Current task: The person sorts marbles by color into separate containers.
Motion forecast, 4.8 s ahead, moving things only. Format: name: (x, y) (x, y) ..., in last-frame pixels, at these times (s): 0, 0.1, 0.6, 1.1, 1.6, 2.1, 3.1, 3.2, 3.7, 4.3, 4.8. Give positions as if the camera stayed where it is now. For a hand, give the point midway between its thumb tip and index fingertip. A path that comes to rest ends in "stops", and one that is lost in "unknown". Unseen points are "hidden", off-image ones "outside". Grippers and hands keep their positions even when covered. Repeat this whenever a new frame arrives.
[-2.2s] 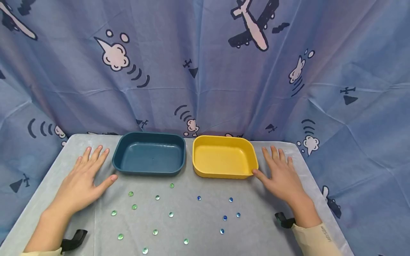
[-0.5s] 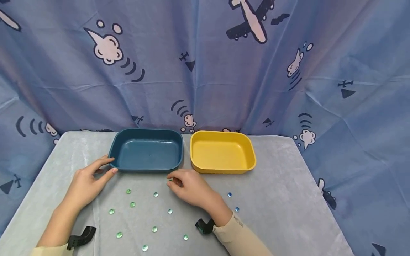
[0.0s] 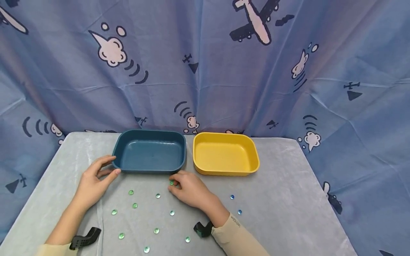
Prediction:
green glass marble: (172, 183) (172, 183) (172, 184) (168, 187) (164, 179) (169, 163) (174, 165) stops
right hand: (176, 183) (176, 183) (175, 186) (171, 189) (169, 182) (174, 164) (176, 157) (176, 156) (176, 157) (174, 162) (169, 174)

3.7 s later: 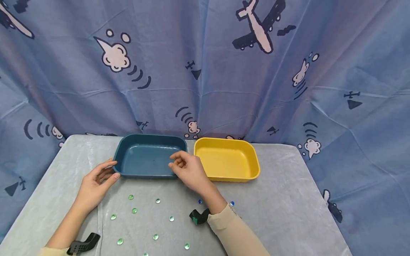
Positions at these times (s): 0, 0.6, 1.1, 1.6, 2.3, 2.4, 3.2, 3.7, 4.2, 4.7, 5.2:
right hand: (177, 161) (175, 167) (170, 179) (165, 190) (164, 200) (164, 201) (163, 201) (164, 202) (164, 203) (162, 202) (161, 199)

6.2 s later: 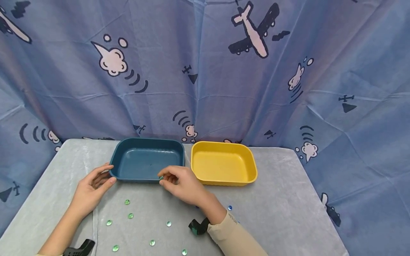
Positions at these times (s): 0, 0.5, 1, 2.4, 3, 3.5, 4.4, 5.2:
green glass marble: (161, 178) (167, 170) (167, 168) (160, 181) (160, 181) (160, 181) (160, 181) hidden
right hand: (167, 180) (171, 172) (173, 168) (172, 172) (171, 189) (173, 204) (174, 225) (173, 226)

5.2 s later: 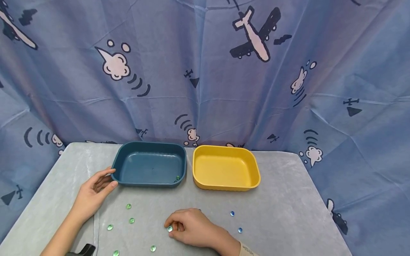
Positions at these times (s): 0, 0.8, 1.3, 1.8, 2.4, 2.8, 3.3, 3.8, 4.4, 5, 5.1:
green glass marble: (170, 229) (170, 228) (169, 227) (168, 218) (165, 203) (163, 190) (163, 179) (162, 168) (164, 163) (131, 178) (131, 178)
right hand: (174, 231) (175, 231) (175, 229) (173, 221) (171, 203) (170, 190) (169, 179) (170, 169) (171, 163) stops

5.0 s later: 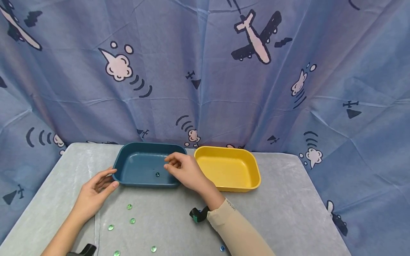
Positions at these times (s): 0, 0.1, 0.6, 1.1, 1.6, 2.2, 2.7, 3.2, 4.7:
green glass marble: (129, 207) (129, 207) (129, 207) (129, 207) (129, 207) (129, 207) (129, 206) (129, 206) (127, 198)
right hand: (171, 164) (171, 165) (160, 171) (141, 187) (135, 203) (132, 205) (133, 208) (134, 208) (132, 200)

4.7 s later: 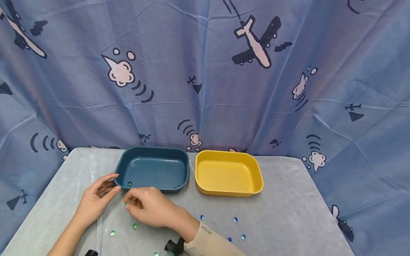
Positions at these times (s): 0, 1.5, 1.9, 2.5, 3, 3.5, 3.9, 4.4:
green glass marble: (128, 203) (167, 164) (170, 163) (169, 187) stops
right hand: (133, 204) (172, 165) (175, 163) (177, 162) (175, 164) (184, 171) (190, 192) (191, 224)

